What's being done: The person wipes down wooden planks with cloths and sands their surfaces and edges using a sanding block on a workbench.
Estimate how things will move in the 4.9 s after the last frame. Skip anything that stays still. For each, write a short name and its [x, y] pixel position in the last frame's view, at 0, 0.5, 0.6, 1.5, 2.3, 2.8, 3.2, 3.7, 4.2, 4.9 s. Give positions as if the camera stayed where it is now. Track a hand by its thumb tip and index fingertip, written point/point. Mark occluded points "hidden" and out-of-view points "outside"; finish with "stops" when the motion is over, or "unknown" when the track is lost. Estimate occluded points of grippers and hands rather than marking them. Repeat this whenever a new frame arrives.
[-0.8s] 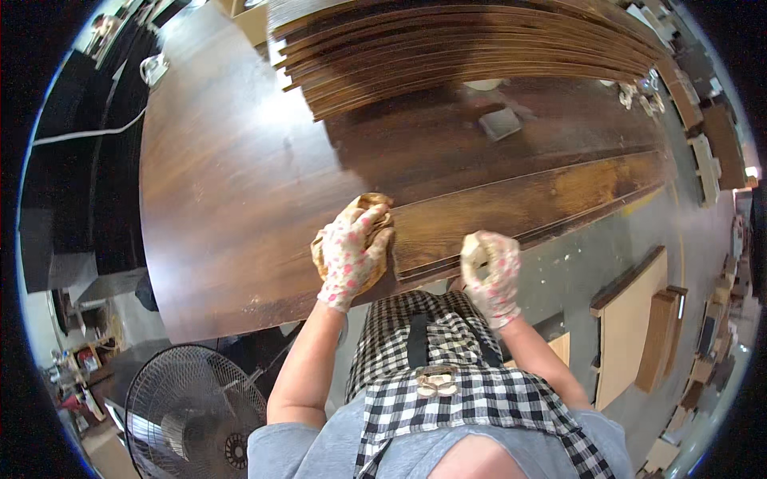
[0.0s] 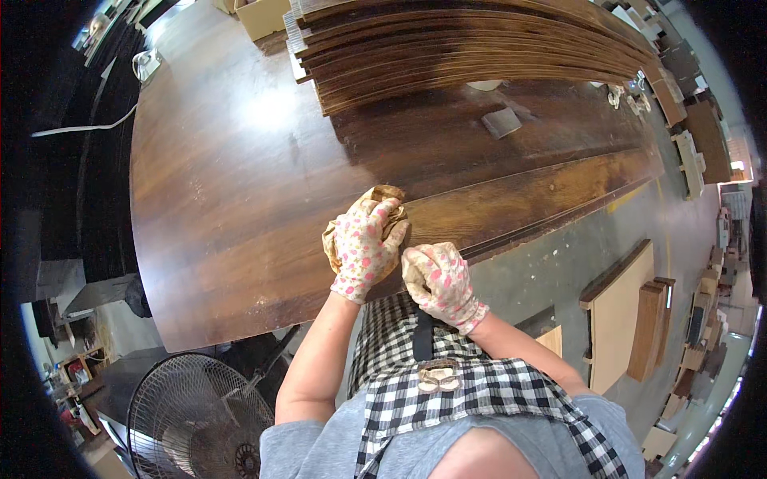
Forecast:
crumpled tan wiping cloth: [369, 230] [365, 227] [365, 227] [367, 223] [364, 223] [362, 223] [392, 213] [384, 210] [370, 206] [460, 192]
small pale sanding block: [416, 269] [470, 256] [492, 248] [434, 268] [448, 259] [527, 230] [523, 229] [575, 206] [613, 193] [589, 157]
left hand: [403, 226]/[394, 204] [397, 225]/[392, 206] [396, 226]/[392, 207] [394, 226]/[391, 206] [392, 225]/[388, 206] [386, 226]/[381, 209] [418, 206]/[420, 195] [398, 211]/[401, 200] [375, 211]/[377, 199] [463, 184]/[459, 171]
right hand: [411, 276]/[410, 255] [460, 254]/[465, 245] [487, 244]/[494, 238] [439, 264]/[441, 257] [443, 255]/[446, 259] [525, 224]/[526, 224] [518, 225]/[521, 222] [575, 198]/[575, 201] [612, 185]/[615, 186] [587, 156]/[592, 149]

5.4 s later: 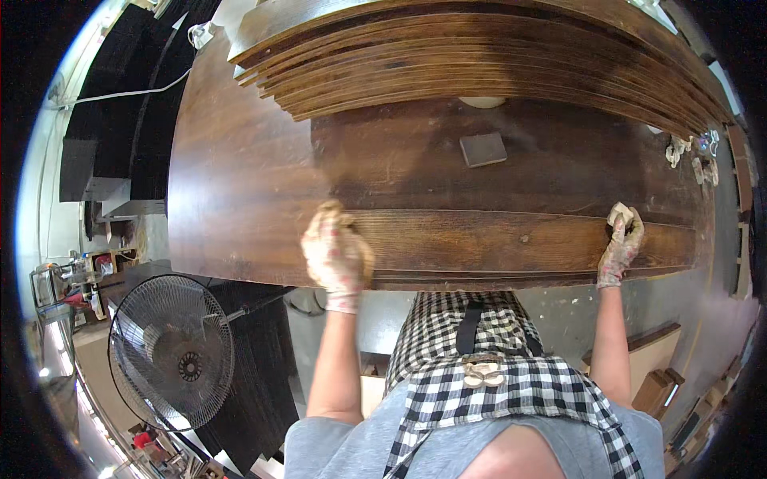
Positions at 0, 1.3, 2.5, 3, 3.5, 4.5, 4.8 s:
crumpled tan wiping cloth: [343, 243] [461, 253] [512, 262] [434, 280] [434, 281] [578, 273] [652, 478]
small pale sanding block: [620, 216] [563, 206] [538, 198] [553, 223] [557, 222] [601, 217] [587, 240]
left hand: [345, 230]/[344, 210] [489, 256]/[484, 228] [551, 279]/[566, 258] [461, 275]/[462, 256] [472, 288]/[466, 264] [557, 390]/[573, 332] unknown
right hand: [620, 214]/[630, 208] [561, 211]/[571, 190] [552, 193]/[534, 177] [548, 230]/[551, 204] [553, 226]/[556, 203] [600, 227]/[602, 195] [588, 252]/[590, 215]

